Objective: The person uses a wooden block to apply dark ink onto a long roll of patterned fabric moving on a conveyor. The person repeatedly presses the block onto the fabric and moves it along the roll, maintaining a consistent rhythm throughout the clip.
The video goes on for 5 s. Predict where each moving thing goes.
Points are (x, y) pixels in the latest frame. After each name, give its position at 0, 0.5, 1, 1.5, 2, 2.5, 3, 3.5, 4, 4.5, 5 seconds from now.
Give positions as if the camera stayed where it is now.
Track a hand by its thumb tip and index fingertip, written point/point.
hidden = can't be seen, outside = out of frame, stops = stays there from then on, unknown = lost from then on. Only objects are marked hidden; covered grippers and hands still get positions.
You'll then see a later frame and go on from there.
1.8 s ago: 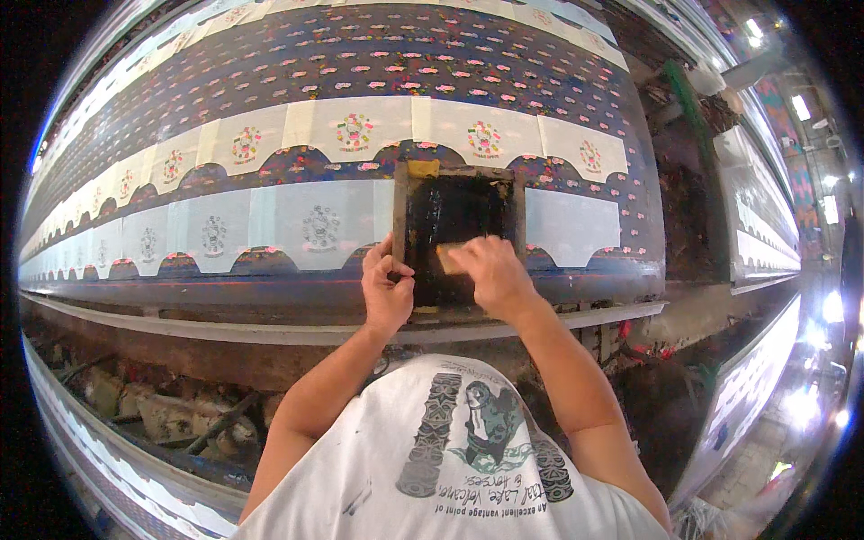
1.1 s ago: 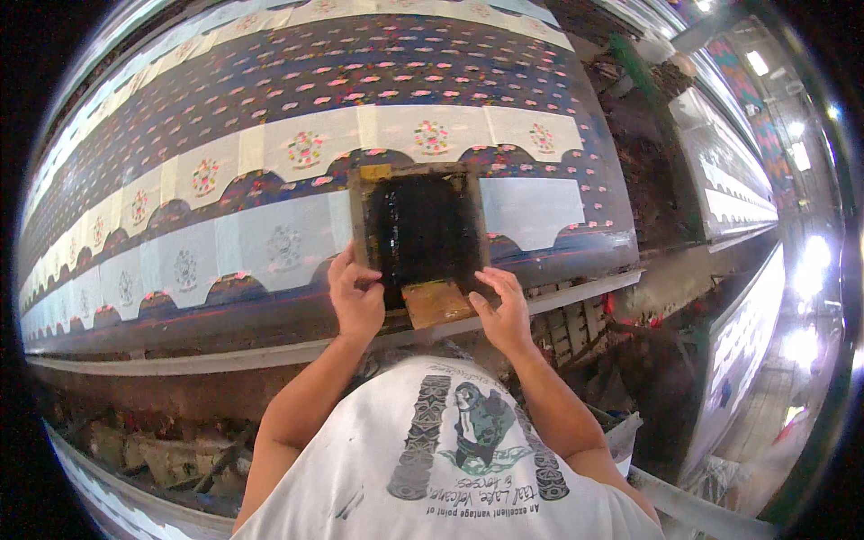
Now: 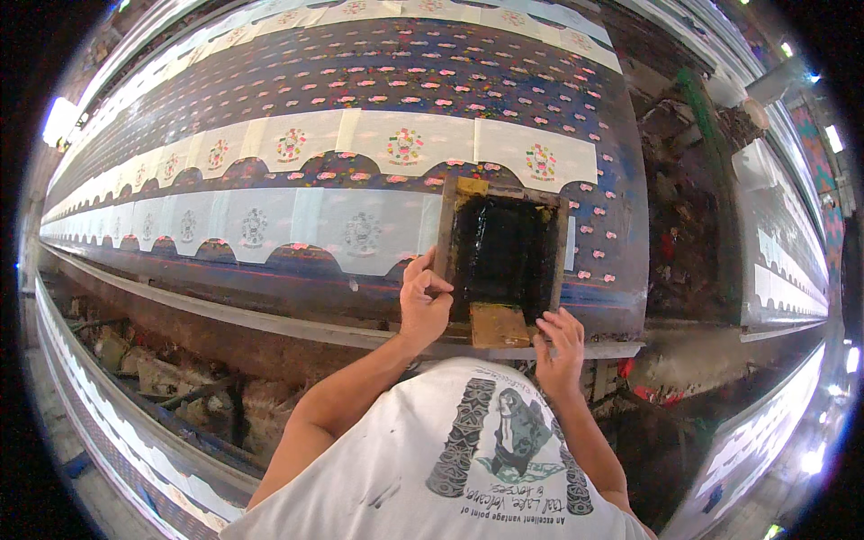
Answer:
wooden printing screen frame with black ink: (502, 261) (500, 262) (500, 263) (499, 260) (500, 264) (495, 258) (501, 254) (509, 252) (621, 306) (697, 394) (740, 390)
small wooden squeegee block: (499, 325) (498, 312) (551, 285) (507, 220) (500, 248) (489, 316) (493, 318) (497, 310) (587, 354) (670, 421) (723, 411)
left hand: (445, 294)/(446, 291) (447, 295)/(451, 270) (448, 284)/(453, 257) (447, 284)/(454, 255) (441, 278)/(443, 254) (437, 275)/(435, 252) (434, 278)/(438, 251) (440, 269)/(443, 255) (546, 299)/(555, 284) (676, 372)/(684, 365) (725, 375)/(737, 370)
right hand: (532, 339)/(536, 322) (518, 327)/(510, 307) (544, 290)/(554, 296) (517, 233)/(515, 216) (520, 257)/(503, 243) (496, 333)/(489, 311) (535, 321)/(550, 294) (539, 317)/(551, 296) (618, 383)/(629, 365) (672, 449)/(681, 439) (721, 436)/(726, 428)

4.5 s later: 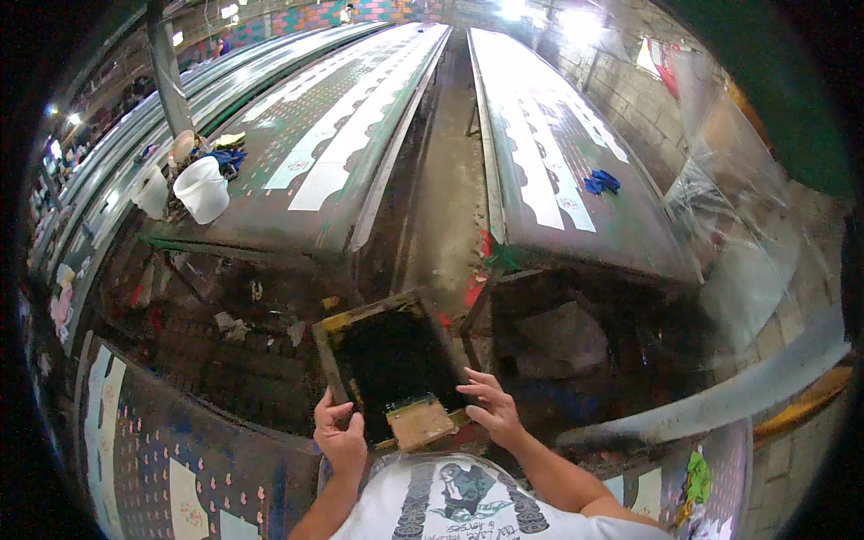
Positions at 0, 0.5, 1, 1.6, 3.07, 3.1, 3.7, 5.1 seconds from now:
wooden printing screen frame with black ink: (391, 374) (423, 247) (365, 176) (329, 175) (337, 183) (337, 183) (335, 184) (357, 143)
small wooden squeegee block: (420, 423) (443, 287) (393, 195) (362, 179) (319, 171) (316, 171) (335, 176) (384, 147)
left hand: (357, 415)/(347, 406) (394, 288)/(389, 267) (354, 212)/(347, 199) (336, 206)/(332, 196) (342, 209)/(332, 205) (342, 210)/(332, 205) (339, 210)/(331, 205) (366, 167)/(361, 161)
right hand: (465, 410)/(458, 389) (484, 280)/(478, 264) (423, 176)/(413, 171) (377, 156)/(363, 159) (326, 161)/(317, 169) (324, 162)/(314, 169) (344, 168)/(333, 174) (393, 132)/(386, 131)

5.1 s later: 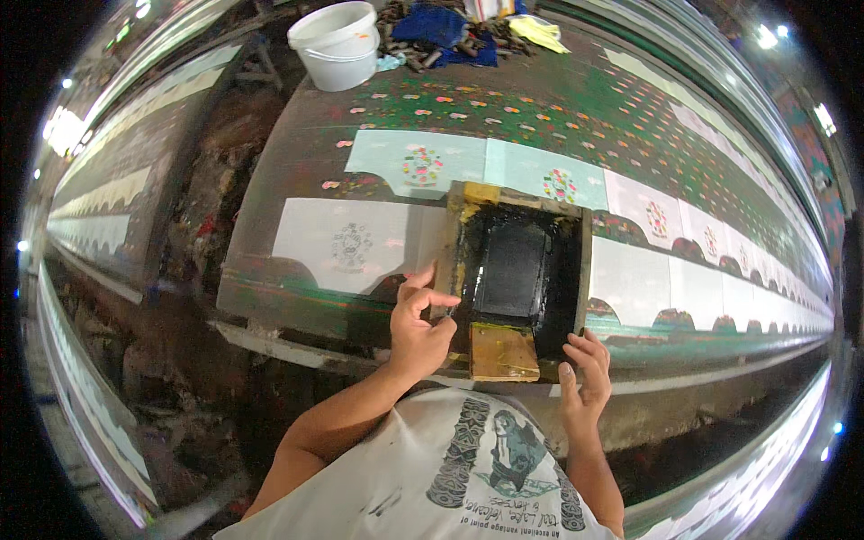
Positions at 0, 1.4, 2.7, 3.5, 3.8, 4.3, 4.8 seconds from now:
wooden printing screen frame with black ink: (516, 281) (515, 285) (544, 284) (640, 294) stops
small wooden squeegee block: (504, 352) (525, 224) (540, 359) (641, 357) (645, 355) (648, 303) (645, 306)
left hand: (445, 316)/(453, 304) (445, 305)/(448, 281) (471, 320)/(482, 307) (587, 330)/(598, 320) (591, 330)/(600, 322) stops
right hand: (558, 367)/(562, 350) (551, 238)/(530, 220) (592, 367)/(595, 349) (661, 368)/(665, 353) (646, 376)/(643, 356) (673, 307)/(658, 295) (666, 315)/(649, 300)

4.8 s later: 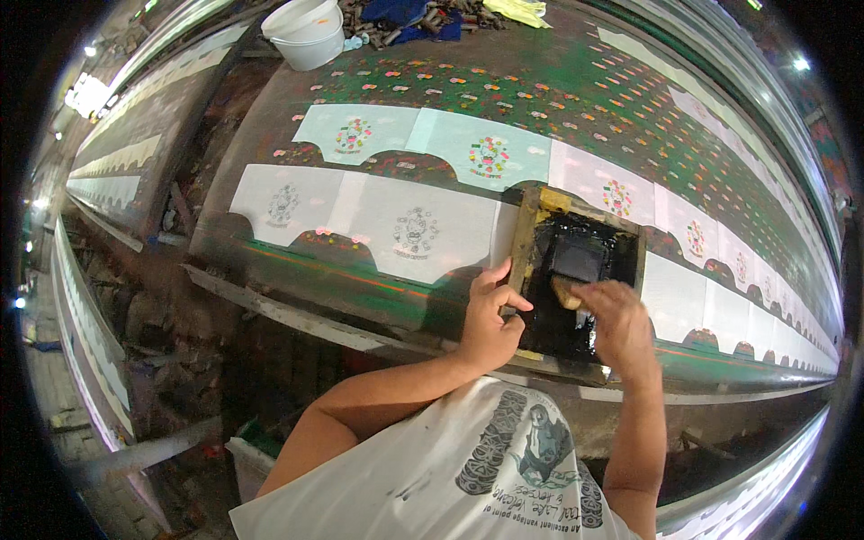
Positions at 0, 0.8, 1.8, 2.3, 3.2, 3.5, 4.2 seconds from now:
wooden printing screen frame with black ink: (574, 281) (568, 290) (577, 288) (619, 295) (669, 312) stops
small wooden squeegee block: (568, 293) (569, 356) (565, 353) (603, 361) (668, 366) (670, 362) (686, 289)
left hand: (513, 316)/(524, 311) outside/(613, 529) (508, 307)/(510, 263) (552, 320)/(570, 309) (621, 335)/(630, 330) (620, 335)/(627, 332) (617, 335)/(624, 339)
right hand: (602, 311)/(580, 288) (597, 362)/(602, 352) (591, 373)/(612, 352) (640, 373)/(650, 354) (673, 386)/(675, 372) (686, 374)/(680, 357) (696, 302)/(687, 282)

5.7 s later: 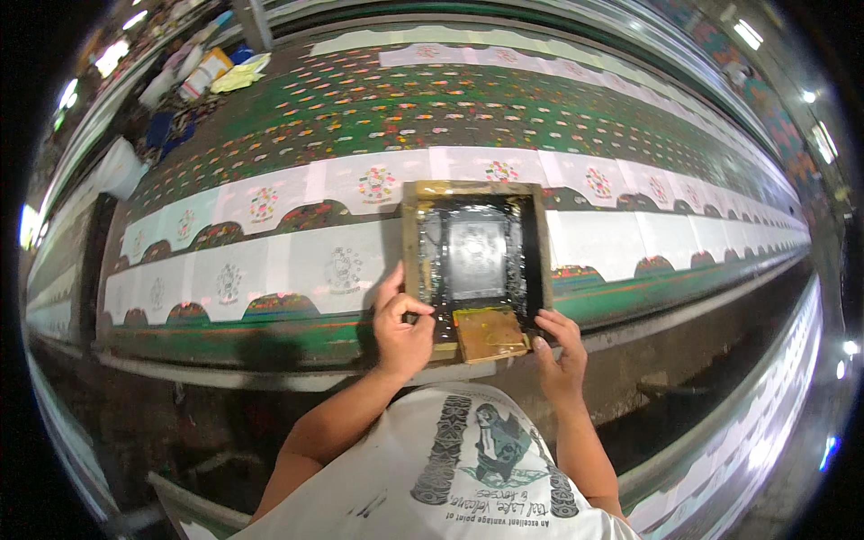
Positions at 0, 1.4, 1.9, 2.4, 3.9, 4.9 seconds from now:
wooden printing screen frame with black ink: (477, 267) (501, 271) (499, 270) (501, 270) (607, 259) (607, 260)
small wooden squeegee block: (489, 333) (497, 217) (507, 306) (510, 329) (634, 291) (628, 300)
left hand: (423, 310)/(424, 314) (444, 301)/(446, 294) (446, 303)/(446, 293) (444, 311)/(448, 289) (569, 286)/(572, 273) (568, 284)/(569, 271)
right hand: (536, 341)/(539, 320) (525, 223)/(504, 212) (531, 318)/(506, 300) (549, 340)/(552, 314) (650, 291)/(636, 280) (641, 317)/(631, 295)

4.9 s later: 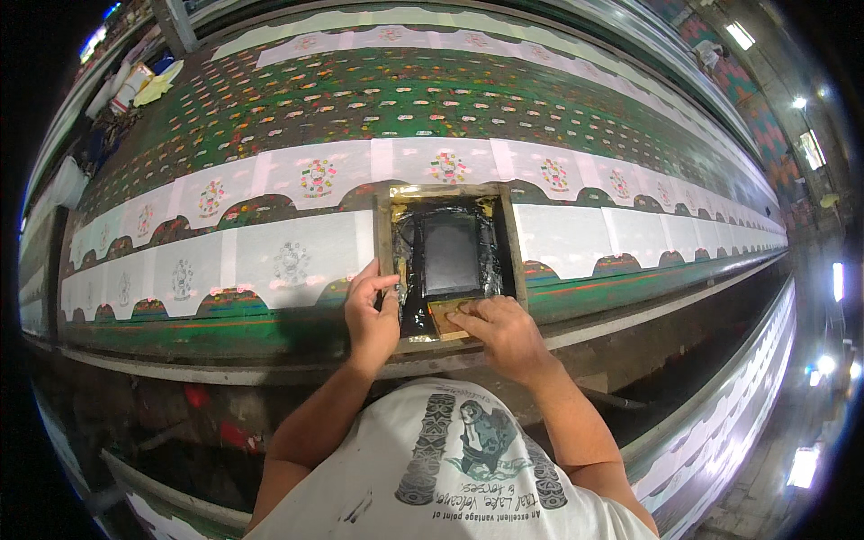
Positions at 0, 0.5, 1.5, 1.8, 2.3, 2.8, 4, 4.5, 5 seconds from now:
wooden printing screen frame with black ink: (450, 263) (449, 264) (577, 252) (566, 249) (568, 253) (568, 254) (621, 251) (648, 249) (641, 247)
small wooden squeegee block: (456, 317) (463, 327) (583, 307) (587, 302) (579, 244) (573, 238) (626, 299) (652, 291) (660, 272)
left hand: (394, 291)/(393, 277) (394, 305)/(398, 285) (529, 290)/(536, 278) (525, 286)/(530, 276) (527, 286)/(532, 282) (525, 288)/(533, 285) (587, 283)/(592, 284) (618, 276)/(624, 275) (613, 275)/(617, 271)
right hand: (480, 339)/(456, 313) (509, 330)/(515, 306) (608, 314)/(612, 298) (595, 319)/(590, 302) (599, 247)/(584, 237) (590, 245)/(573, 232) (644, 304)/(649, 289) (660, 305)/(662, 290) (673, 271)/(663, 265)

